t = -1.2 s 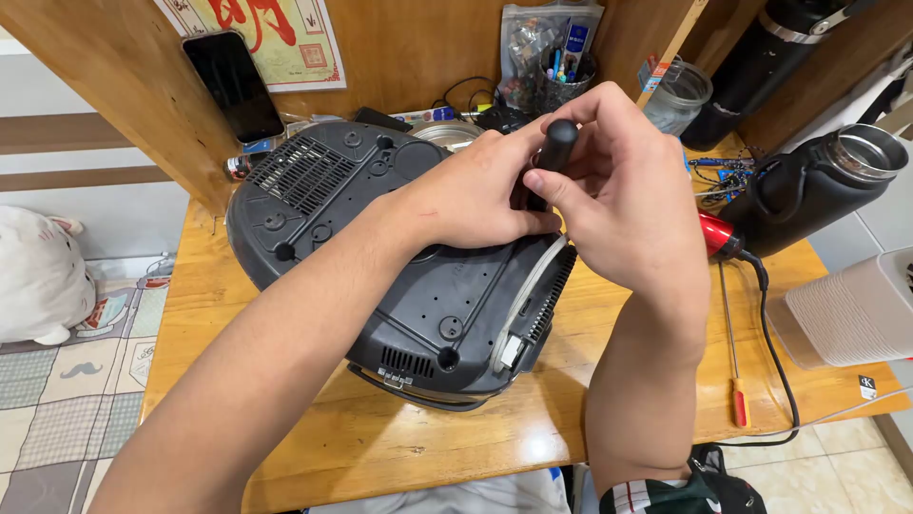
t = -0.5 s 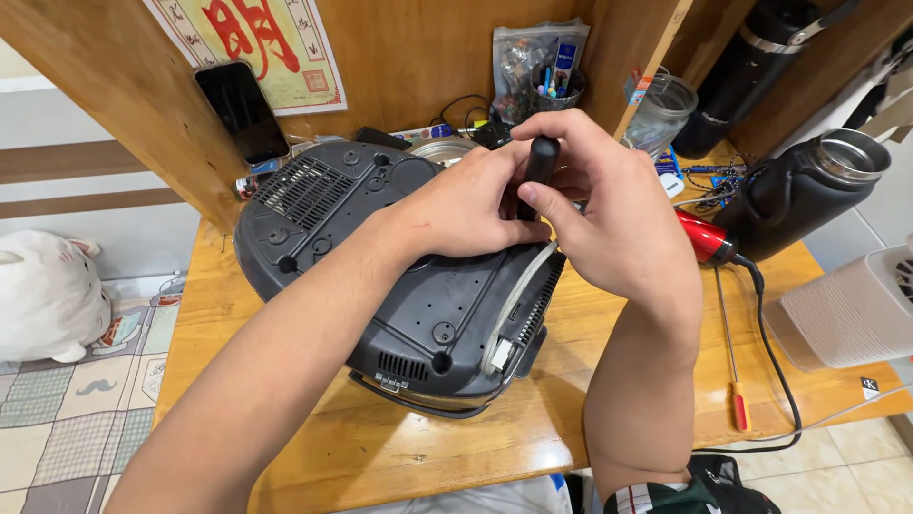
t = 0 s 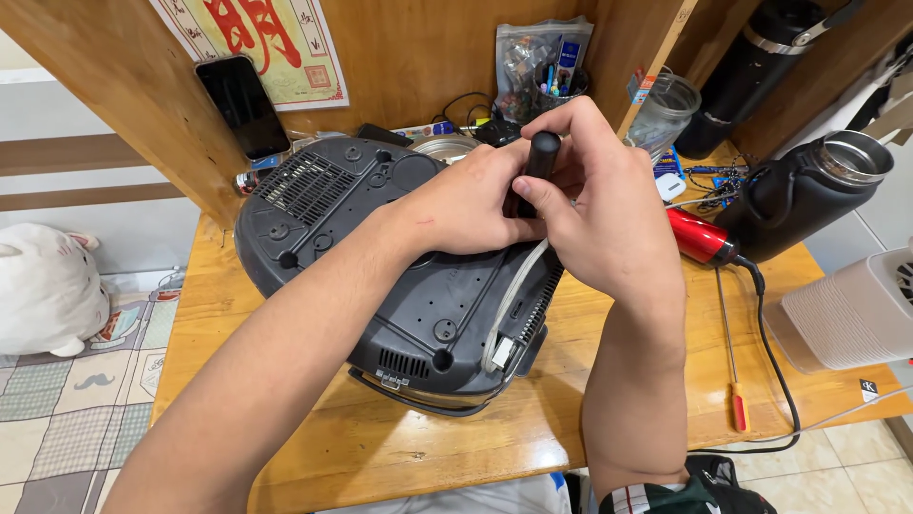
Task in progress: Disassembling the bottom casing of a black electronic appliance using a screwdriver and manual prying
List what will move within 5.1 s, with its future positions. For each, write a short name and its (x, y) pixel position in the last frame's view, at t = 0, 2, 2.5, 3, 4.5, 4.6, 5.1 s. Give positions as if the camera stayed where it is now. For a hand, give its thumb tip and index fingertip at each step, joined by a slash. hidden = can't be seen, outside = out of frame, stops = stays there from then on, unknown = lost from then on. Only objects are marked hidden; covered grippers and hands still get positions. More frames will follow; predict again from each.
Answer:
black-handled screwdriver: (535, 174) hidden hidden hidden (567, 265) (559, 273) (535, 292)
small screw: hidden hidden hidden hidden (400, 284) (402, 291) (404, 321)
left hand: (542, 226)/(549, 181) (208, 391)/(212, 376) (238, 380)/(240, 378) (240, 305)/(254, 291) (384, 285)/(405, 270) (385, 292)/(410, 274) (399, 317)/(411, 295)

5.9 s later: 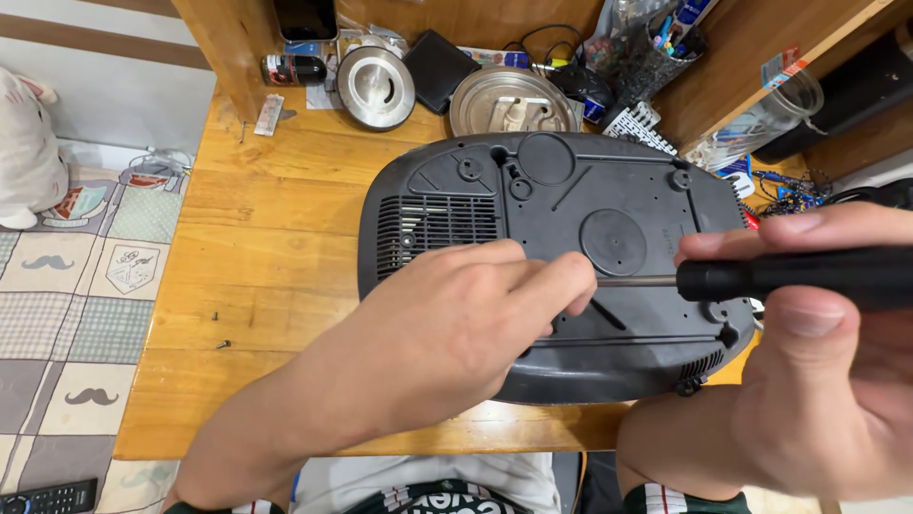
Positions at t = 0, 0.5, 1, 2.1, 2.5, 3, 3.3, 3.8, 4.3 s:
black-handled screwdriver: (735, 280) (756, 284) (755, 276) (812, 294) (816, 301) (781, 328) (764, 331) (687, 341) (675, 339)
left hand: (512, 319)/(551, 317) (494, 343)/(555, 339) (517, 337)/(562, 337) (572, 264)/(499, 256) (572, 282)/(511, 275) (498, 296)/(525, 325) (517, 289)/(545, 324) (516, 336)/(526, 342) (514, 340)/(559, 311)
right hand: (813, 291)/(787, 237) (865, 292)/(810, 236) (906, 296)/(827, 244) outside/(850, 267) outside/(841, 274) outside/(802, 308) outside/(773, 318) (687, 373)/(828, 270) (666, 364)/(618, 309)

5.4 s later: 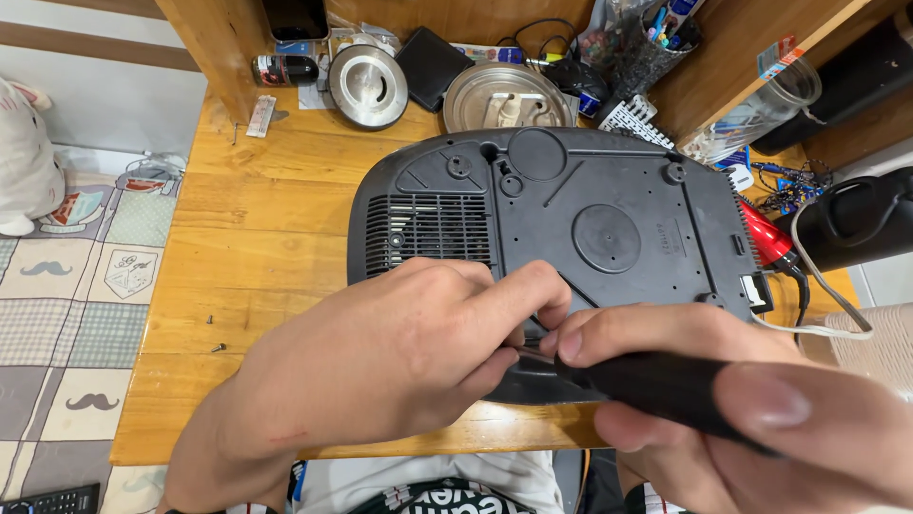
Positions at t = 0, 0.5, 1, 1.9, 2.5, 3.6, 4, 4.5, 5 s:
black-handled screwdriver: (642, 383) (582, 359) (543, 363) (569, 360) (537, 346) (528, 351) (527, 356) (528, 348) (523, 353)
left hand: (506, 346)/(544, 333) (506, 368)/(576, 282) (512, 369)/(581, 274) (527, 371)/(617, 259) (534, 368)/(624, 253) (529, 370)/(616, 265) (535, 376)/(616, 277) (510, 356)/(614, 256) (536, 367)/(625, 262)
right hand: (609, 391)/(575, 343) (571, 389)/(631, 350) (533, 393)/(575, 370) (548, 393)/(551, 311) (548, 377)/(576, 338) (553, 369)/(559, 344) (535, 389)/(562, 349) (531, 385)/(554, 333) (544, 384)/(548, 342)

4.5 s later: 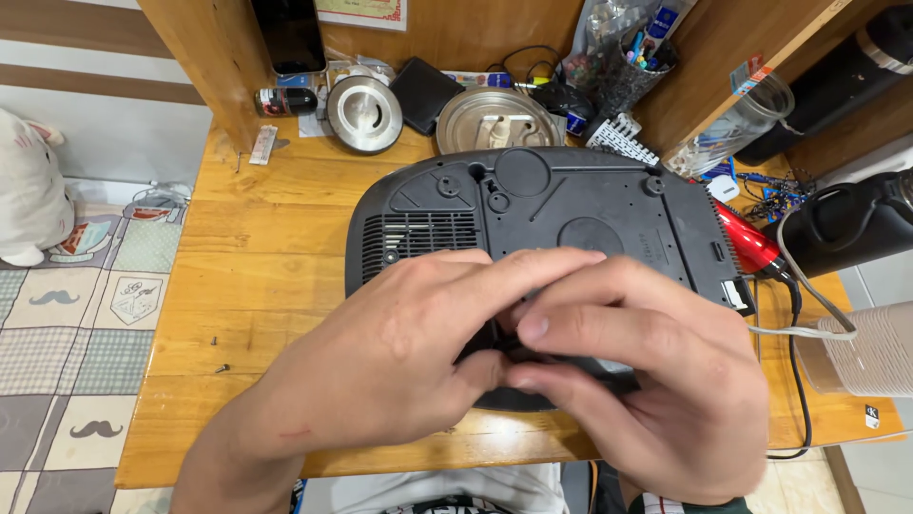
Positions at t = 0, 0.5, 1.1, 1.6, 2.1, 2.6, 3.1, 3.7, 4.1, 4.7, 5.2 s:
black-handled screwdriver: (514, 347) (509, 352) (504, 347) (496, 343) (512, 344) (482, 349) (486, 350) (504, 350) (508, 345) (543, 340) (537, 346)
left hand: (500, 358)/(591, 260) (525, 367)/(600, 265) (525, 372)/(600, 260) (516, 366)/(600, 258) (527, 375)/(601, 263) (509, 367)/(594, 267) (525, 366)/(591, 269) (504, 368)/(588, 262) (511, 364)/(586, 258) (465, 440)/(566, 264) (446, 413)/(549, 262)
right hand: (517, 382)/(536, 332) (529, 381)/(531, 340) (533, 371)/(526, 343) (506, 377)/(509, 340) (520, 367)/(501, 314) (520, 375)/(504, 352) (528, 367)/(504, 339) (503, 373)/(512, 324) (511, 371)/(527, 328) (508, 384)/(588, 339) (524, 382)/(577, 339)

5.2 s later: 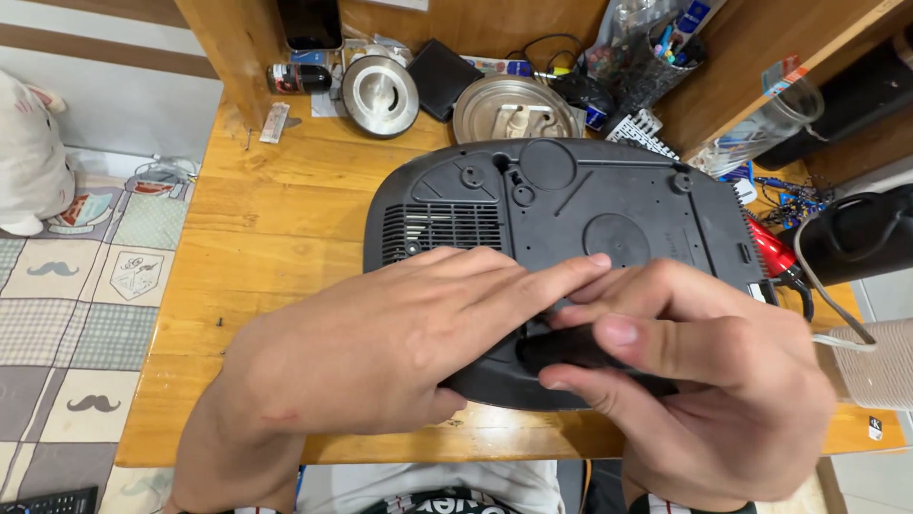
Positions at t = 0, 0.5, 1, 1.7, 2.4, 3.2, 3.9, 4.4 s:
black-handled screwdriver: (571, 347) (572, 346) (545, 356) (570, 354) (565, 345) (570, 347) (573, 338) (571, 346)
left hand: (465, 409)/(588, 261) (459, 392)/(596, 260) (467, 385)/(597, 266) (453, 398)/(596, 268) (462, 376)/(589, 266) (450, 391)/(590, 267) (451, 378)/(593, 264) (449, 379)/(595, 261)
right hand: (553, 382)/(617, 342) (539, 391)/(627, 354) (554, 396)/(583, 365) (540, 400)/(578, 333) (552, 380)/(609, 329) (559, 382)/(609, 332) (558, 385)/(637, 326) (567, 373)/(630, 330)

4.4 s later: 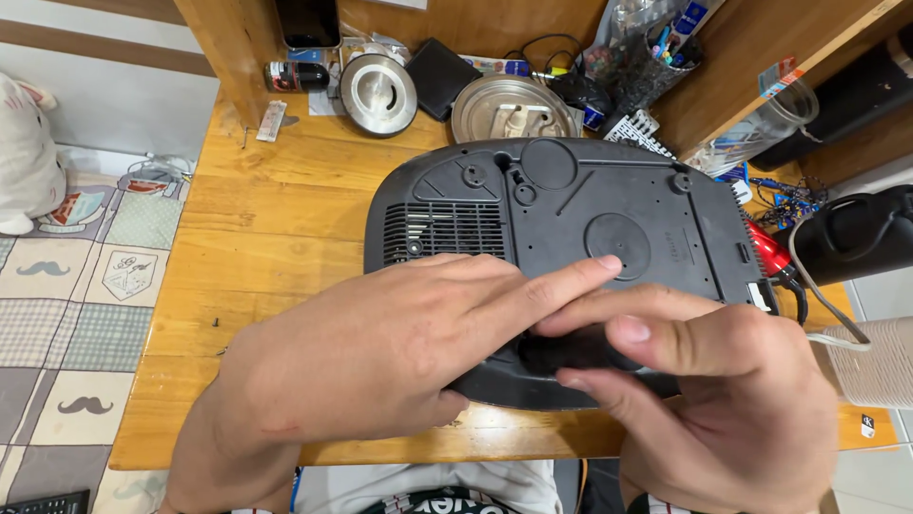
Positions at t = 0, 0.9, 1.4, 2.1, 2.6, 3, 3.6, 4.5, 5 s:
black-handled screwdriver: (578, 350) (565, 340) (578, 342) (574, 343) (577, 348) (570, 345) (581, 345) (667, 312) (701, 291)
left hand: (453, 383)/(602, 265) (461, 403)/(601, 261) (457, 395)/(602, 266) (455, 387)/(602, 262) (455, 387)/(605, 266) (461, 384)/(601, 263) (460, 381)/(602, 265) (251, 369)/(244, 351) (234, 357)/(237, 353)
right hand: (573, 376)/(639, 334) (548, 379)/(592, 330) (560, 387)/(647, 344) (564, 379)/(631, 333) (558, 382)/(646, 352) (559, 376)/(590, 336) (576, 373)/(621, 325) (688, 335)/(671, 281) (800, 305)/(774, 239)

